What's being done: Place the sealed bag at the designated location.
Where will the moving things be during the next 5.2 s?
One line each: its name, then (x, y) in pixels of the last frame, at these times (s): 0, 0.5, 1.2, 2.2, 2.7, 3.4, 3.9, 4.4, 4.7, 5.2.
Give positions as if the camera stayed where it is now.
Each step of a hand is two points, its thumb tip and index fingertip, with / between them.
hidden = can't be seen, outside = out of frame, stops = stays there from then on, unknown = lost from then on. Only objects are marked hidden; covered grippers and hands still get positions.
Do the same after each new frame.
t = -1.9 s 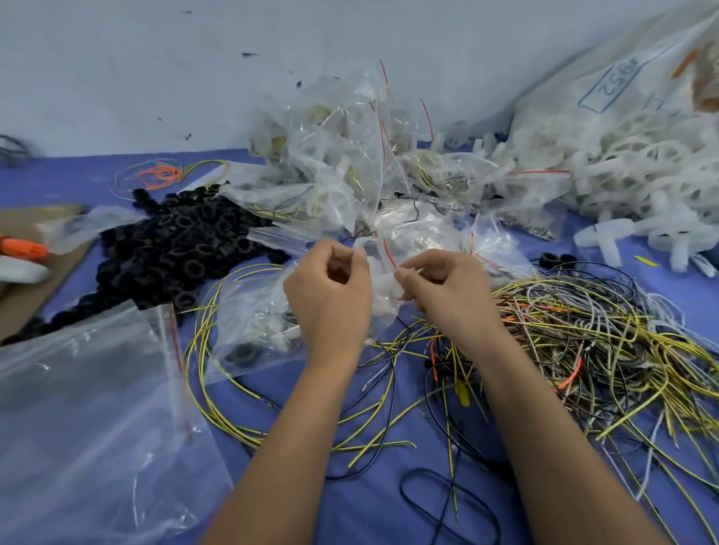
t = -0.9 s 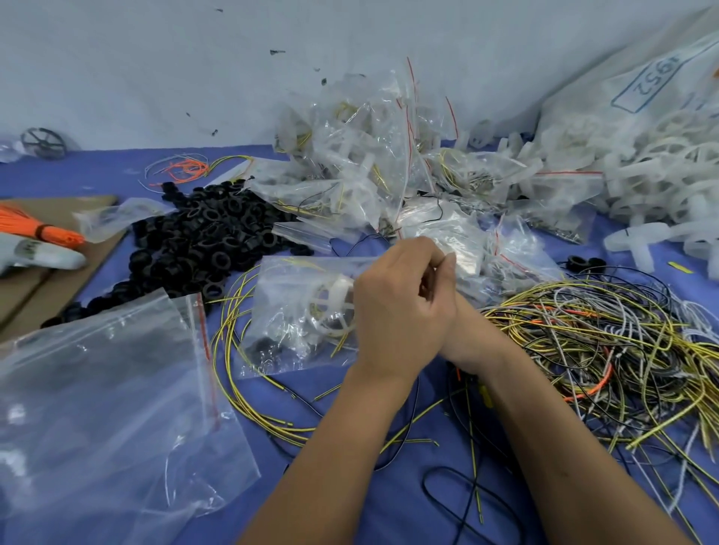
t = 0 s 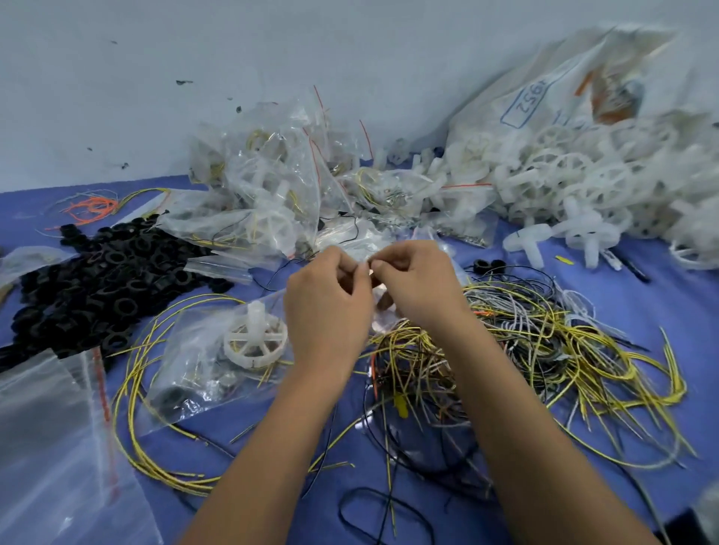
clear zip bag of parts with red seal: (230, 354) (253, 347) (237, 350) (204, 355) (212, 351) (213, 368) (275, 339) (264, 359) (280, 363) (323, 405)
white plastic wheel with axle: (528, 239) (528, 239) (424, 226) hidden hidden (246, 332) (260, 346) (273, 349) (296, 353) (344, 395)
white spoked plastic wheel: (256, 339) (256, 339) (256, 339) (256, 339) (256, 339) (235, 353) (244, 359) (252, 364) (258, 381) (316, 447)
left hand: (363, 262)/(357, 279) (466, 278)/(468, 290) (345, 300)/(338, 272) (311, 279)/(305, 286) (347, 267)/(339, 277) (339, 248)/(333, 254) (295, 231)/(281, 270) (299, 296)/(270, 315) (281, 281)/(267, 301) (277, 279)/(300, 296)
right hand: (379, 263)/(367, 271) (522, 269)/(521, 264) (458, 219)/(444, 217) (316, 306)/(293, 301) unknown

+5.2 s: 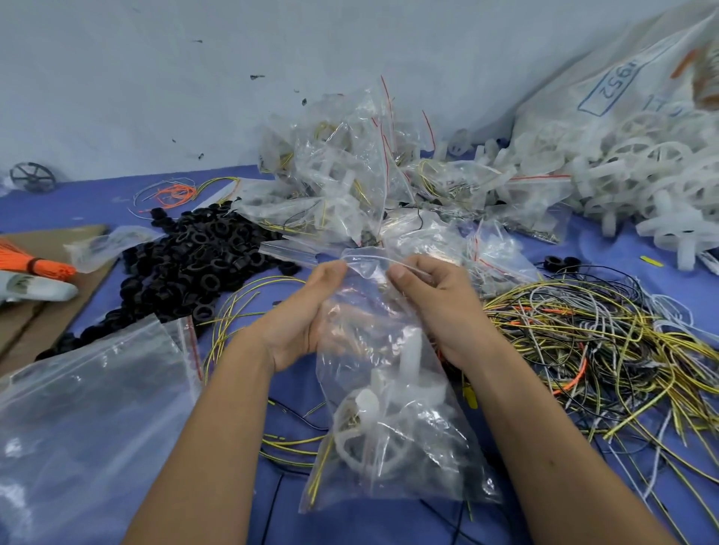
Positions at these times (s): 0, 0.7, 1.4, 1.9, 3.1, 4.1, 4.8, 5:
clear zip bag of parts with red seal: (388, 388) (384, 383) (373, 376) (383, 391) stops
white plastic wheel with axle: (409, 380) (406, 377) (393, 361) stops
white spoked plastic wheel: (371, 429) (371, 424) (362, 408) stops
left hand: (352, 262)/(368, 280) (317, 276)/(312, 283) (288, 279)/(291, 254) (389, 271)/(388, 271) (388, 282)/(387, 283) (375, 288)/(373, 288) (377, 299)/(374, 299) (370, 298)/(368, 296)
right hand: (392, 269)/(391, 288) (425, 246)/(426, 260) (415, 266)/(426, 254) (397, 273)/(399, 270) (396, 275)/(393, 277) (393, 278)/(391, 281) (382, 293)/(382, 292) (387, 291)/(385, 291)

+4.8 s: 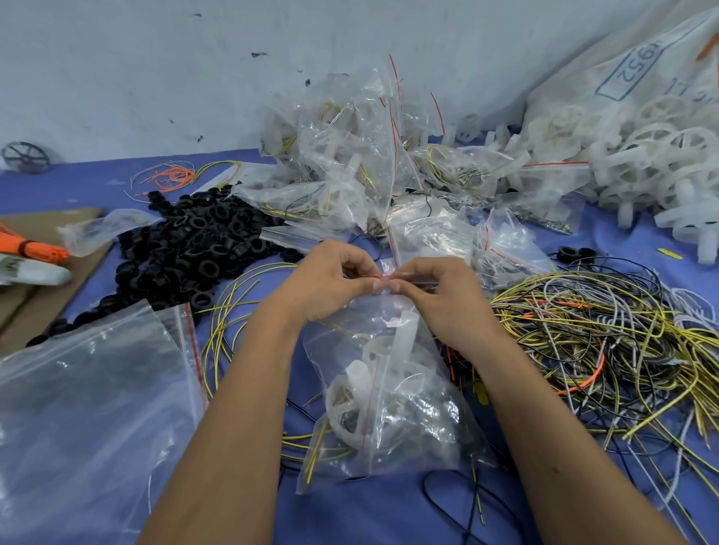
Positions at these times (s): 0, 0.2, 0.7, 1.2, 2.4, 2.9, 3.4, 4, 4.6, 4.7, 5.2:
clear zip bag of parts with red seal: (384, 388) (383, 385) (387, 383) (384, 383) (387, 382) (387, 382) (387, 379) (374, 346) (367, 335) (363, 317) (348, 248)
white plastic wheel with axle: (399, 354) (399, 352) (401, 347) (399, 352) (402, 350) (402, 351) (402, 350) (398, 337) (388, 335) (380, 323) (372, 265)
white spoked plastic wheel: (362, 405) (362, 403) (363, 403) (363, 403) (363, 401) (363, 401) (361, 400) (354, 377) (346, 364) (340, 357) (348, 308)
left hand: (384, 288)/(380, 288) (376, 287)/(374, 285) (363, 290)/(358, 289) (352, 289)/(347, 288) (373, 279)/(372, 274) (378, 280)/(375, 277) (384, 276)/(369, 274) (336, 225)/(337, 236) (352, 261)/(366, 286) (341, 251)/(352, 276) (311, 225)/(330, 230)
right hand: (389, 282)/(389, 281) (394, 280)/(392, 280) (395, 280)/(394, 281) (389, 291)/(389, 290) (391, 283)/(391, 283) (387, 282)/(387, 283) (381, 282)/(381, 280) (394, 267)/(400, 284) (423, 243)/(426, 266) (424, 242)/(428, 267) (361, 284)/(372, 266)

